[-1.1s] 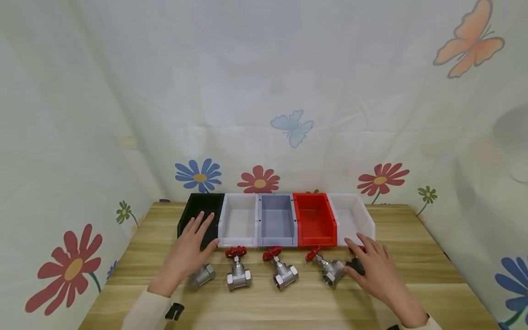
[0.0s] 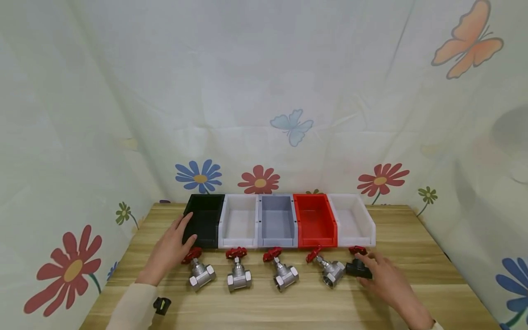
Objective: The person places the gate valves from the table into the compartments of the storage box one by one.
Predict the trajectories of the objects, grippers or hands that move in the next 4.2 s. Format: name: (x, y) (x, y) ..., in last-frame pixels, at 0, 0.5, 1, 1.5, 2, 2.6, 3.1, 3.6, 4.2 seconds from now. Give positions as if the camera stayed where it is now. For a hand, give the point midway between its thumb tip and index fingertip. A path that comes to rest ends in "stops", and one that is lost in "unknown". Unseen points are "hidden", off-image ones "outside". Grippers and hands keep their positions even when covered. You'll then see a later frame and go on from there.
black gate valve with red handwheel: (358, 262) (358, 262) (357, 262) (357, 262) (359, 261) (361, 253) (361, 244) (361, 232) (361, 220)
left hand: (191, 223) (184, 221) stops
right hand: (349, 264) (346, 269) (344, 268) (344, 267) (347, 265) (349, 258) (350, 249) (349, 237) (349, 226)

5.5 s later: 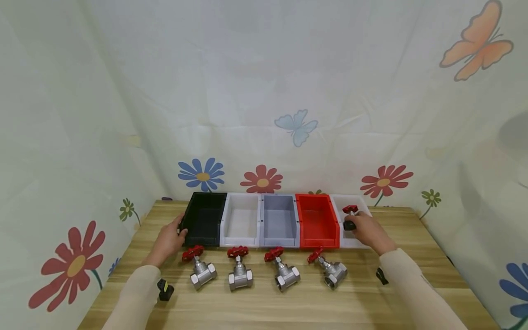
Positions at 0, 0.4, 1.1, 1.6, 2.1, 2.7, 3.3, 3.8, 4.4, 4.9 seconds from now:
right hand: (341, 224) (337, 225) (338, 225) (338, 223) (340, 223) (336, 234) (328, 248) (321, 262) (320, 275) (318, 277)

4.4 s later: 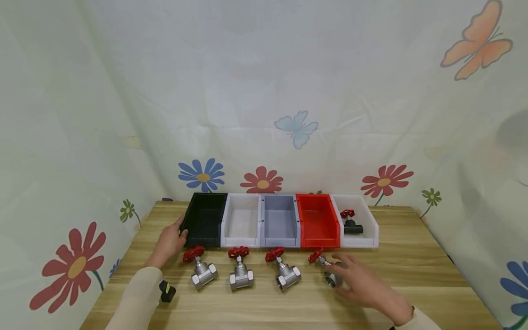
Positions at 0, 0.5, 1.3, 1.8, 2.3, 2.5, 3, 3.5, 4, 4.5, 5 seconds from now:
silver gate valve with red handwheel: (329, 269) (329, 267) (328, 267) (329, 267) (329, 267) (329, 267) (329, 268) (331, 264) (331, 254) (329, 243) (329, 231)
right hand: (321, 275) (320, 277) (318, 280) (318, 280) (319, 281) (319, 281) (319, 282) (320, 279) (320, 269) (319, 257) (316, 245)

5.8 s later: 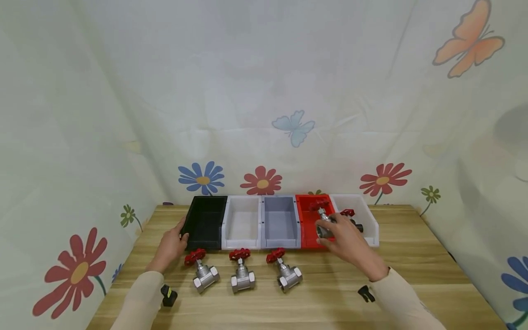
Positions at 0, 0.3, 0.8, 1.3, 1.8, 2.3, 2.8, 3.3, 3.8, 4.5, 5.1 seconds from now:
silver gate valve with red handwheel: (324, 220) (321, 218) (318, 214) (319, 213) (318, 214) (315, 217) (314, 218) stops
right hand: (310, 232) (307, 228) (303, 222) (303, 221) (303, 221) (302, 224) (302, 225) (301, 225) (301, 224) (302, 217) (300, 217)

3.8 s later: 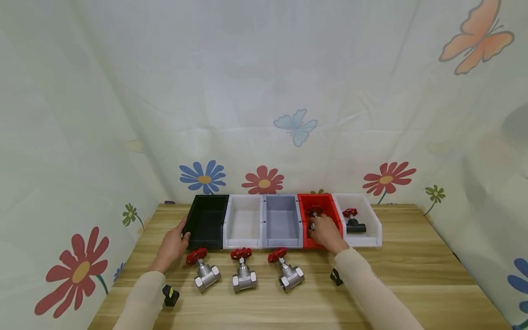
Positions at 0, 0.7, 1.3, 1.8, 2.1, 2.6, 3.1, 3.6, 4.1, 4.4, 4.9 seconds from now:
right hand: (303, 223) (304, 217) (302, 217) (299, 220) (293, 223) (282, 244) (279, 265) (279, 274) (278, 277) (278, 278) (275, 280)

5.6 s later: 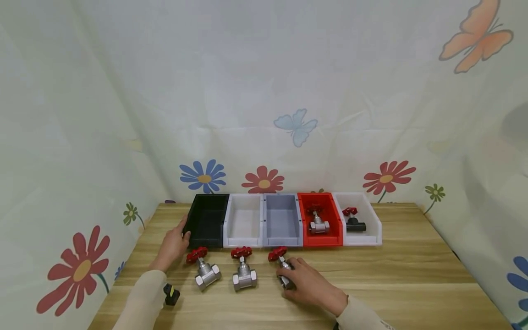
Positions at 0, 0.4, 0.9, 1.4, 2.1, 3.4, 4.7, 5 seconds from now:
silver gate valve with red handwheel: (285, 267) (285, 267) (285, 265) (286, 257) (286, 242) (281, 215) stops
right hand: (274, 280) (273, 281) (273, 280) (274, 270) (274, 255) (267, 227) (265, 221) (266, 222)

